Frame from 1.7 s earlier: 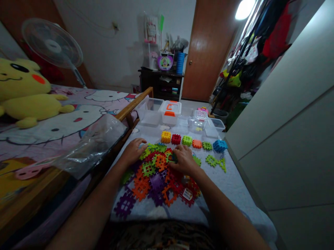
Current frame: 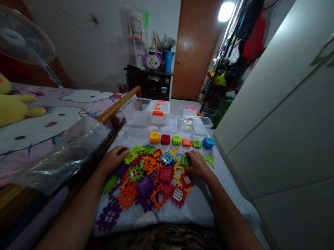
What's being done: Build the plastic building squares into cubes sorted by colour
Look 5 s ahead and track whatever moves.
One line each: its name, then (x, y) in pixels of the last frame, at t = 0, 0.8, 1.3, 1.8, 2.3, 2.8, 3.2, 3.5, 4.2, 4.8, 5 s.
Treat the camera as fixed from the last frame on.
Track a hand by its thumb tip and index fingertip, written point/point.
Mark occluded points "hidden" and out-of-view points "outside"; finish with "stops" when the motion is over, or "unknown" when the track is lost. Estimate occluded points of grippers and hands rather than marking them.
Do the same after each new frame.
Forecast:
dark green building square: (185, 160) (195, 143) stops
blue window building square: (167, 158) (167, 158) (167, 158) (167, 158) (167, 158) (168, 157) (191, 156) (193, 162) hidden hidden hidden
blue building square with white panel: (180, 156) (180, 156) (180, 156) (180, 156) (180, 156) (180, 156) (180, 156) (180, 156) (183, 156) (194, 163) (194, 164)
right hand: (187, 166)/(184, 157) (199, 146)/(195, 140) (197, 148)/(195, 142) (190, 146)/(189, 138) (174, 160)/(170, 154) (171, 158)/(168, 156) (192, 152)/(192, 151) (195, 159)/(194, 156) (188, 156)/(186, 155) (200, 156)/(198, 157) (200, 158)/(199, 158)

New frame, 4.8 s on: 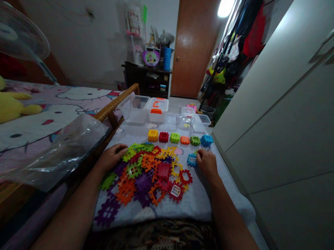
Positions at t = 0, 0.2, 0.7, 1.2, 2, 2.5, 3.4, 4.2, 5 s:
blue window building square: hidden hidden (190, 161) (194, 159) (193, 160) (212, 136) (208, 138) stops
green window building square: (199, 156) (199, 156) (199, 156) (199, 156) (199, 156) (199, 156) (199, 156) (196, 156) (196, 138)
right hand: (198, 153)/(196, 155) (198, 155)/(197, 156) (193, 159)/(193, 155) (194, 163)/(195, 154) (192, 165)/(192, 156) (211, 142)/(210, 133) (208, 143)/(206, 132) (198, 161)/(195, 147) (199, 143)/(194, 134)

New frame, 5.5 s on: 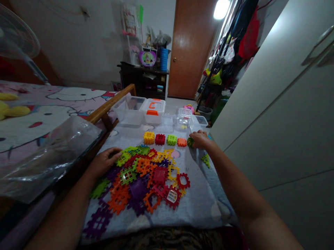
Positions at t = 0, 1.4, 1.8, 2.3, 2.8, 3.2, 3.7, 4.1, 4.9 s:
pile of colourful building squares: (140, 181) (141, 180) (141, 179) (142, 179) (142, 175) (144, 171) (145, 169) stops
left hand: (123, 154)/(123, 153) (126, 153)/(125, 151) (121, 151)/(120, 150) (111, 207)/(115, 165) (108, 212)/(111, 168) (115, 197)/(112, 167) (126, 182)/(121, 163) (132, 175)/(126, 161) (130, 147)/(132, 145)
right hand: (195, 145)/(190, 140) (152, 211)/(151, 181) (160, 183)/(156, 173) (160, 181)/(158, 168) (162, 183)/(160, 172) (164, 184)/(160, 175) (151, 201)/(147, 183) (156, 191)/(152, 178) (169, 175)/(167, 176)

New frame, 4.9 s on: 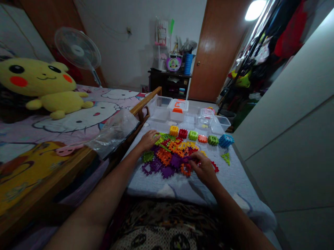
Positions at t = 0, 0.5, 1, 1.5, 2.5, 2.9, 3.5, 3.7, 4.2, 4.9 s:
purple building square: (187, 160) (197, 156) (199, 159) (200, 159) (184, 153) (188, 148) (188, 150) stops
left hand: (160, 136)/(160, 135) (167, 140)/(167, 140) (161, 137)/(161, 135) (154, 136)/(154, 138) (163, 141)/(165, 138) (170, 145)/(173, 142) (184, 157)/(193, 144) (185, 156)/(193, 144) (181, 154)/(189, 138) (186, 155)/(194, 145)
right hand: (191, 160)/(190, 161) (203, 157)/(200, 155) (208, 163)/(202, 157) (198, 164)/(199, 155) (174, 167)/(173, 162) (191, 144)/(192, 140) (192, 156)/(192, 143) (191, 157)/(191, 143) (198, 150)/(201, 140) (190, 156)/(191, 143)

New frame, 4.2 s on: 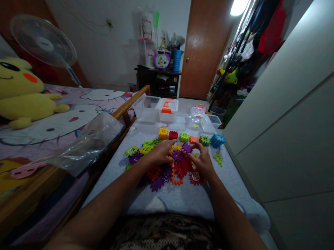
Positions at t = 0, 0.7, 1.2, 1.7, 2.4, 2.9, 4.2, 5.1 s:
purple building square: (177, 156) (179, 156) (179, 156) (179, 155) (152, 133) hidden (153, 134) (153, 134)
left hand: (172, 159)/(180, 142) (177, 161)/(185, 148) (179, 163)/(181, 152) (179, 162)/(180, 153) (151, 138)/(153, 133) unknown
right hand: (190, 153)/(193, 143) (182, 161)/(182, 146) (184, 161)/(183, 146) (185, 160)/(183, 147) (193, 155)/(191, 146) (193, 155)/(192, 145) (185, 151)/(183, 149) (186, 153)/(184, 150)

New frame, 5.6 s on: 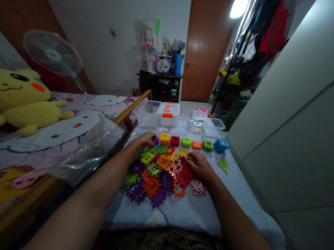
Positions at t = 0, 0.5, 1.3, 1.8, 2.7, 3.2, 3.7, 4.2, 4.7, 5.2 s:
solid red building square: (188, 171) (188, 171) (188, 171) (188, 171) (188, 171) (191, 177) (190, 176) (202, 162) (198, 163) (196, 164)
left hand: (152, 146)/(155, 143) (151, 144)/(155, 141) (163, 152)/(164, 152) (158, 150)/(160, 150) (158, 150)/(160, 149) (145, 151)/(147, 151) stops
right hand: (188, 160)/(186, 157) (188, 155)/(184, 152) (182, 155)/(179, 155) (174, 158)/(174, 157) (198, 158)/(196, 157) (193, 186)/(189, 175) (195, 182)/(193, 185) (207, 162)/(206, 160) (196, 159)/(203, 158) (195, 164)/(198, 157)

